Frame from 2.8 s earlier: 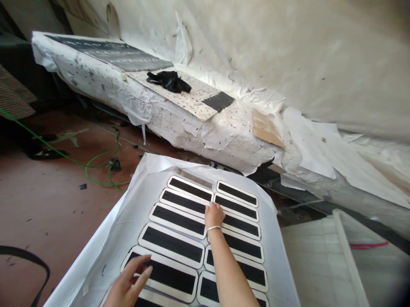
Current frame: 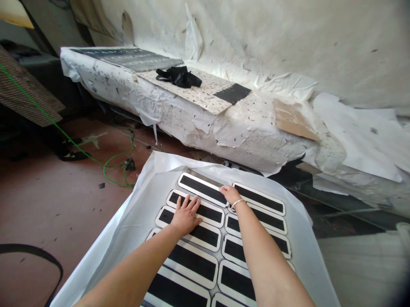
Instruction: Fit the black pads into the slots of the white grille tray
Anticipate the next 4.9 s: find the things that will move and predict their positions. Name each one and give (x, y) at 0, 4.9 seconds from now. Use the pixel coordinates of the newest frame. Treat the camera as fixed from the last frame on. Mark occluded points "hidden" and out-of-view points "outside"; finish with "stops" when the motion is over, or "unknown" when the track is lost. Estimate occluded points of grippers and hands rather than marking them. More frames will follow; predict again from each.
white-framed black pad: (203, 189) (205, 198)

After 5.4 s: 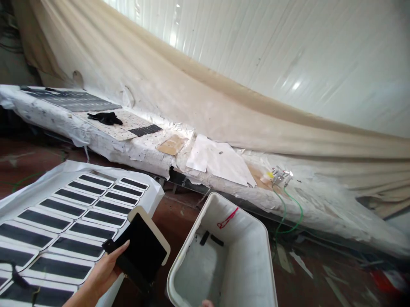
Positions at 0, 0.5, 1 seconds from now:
white-framed black pad: (143, 247) (157, 222) (167, 203)

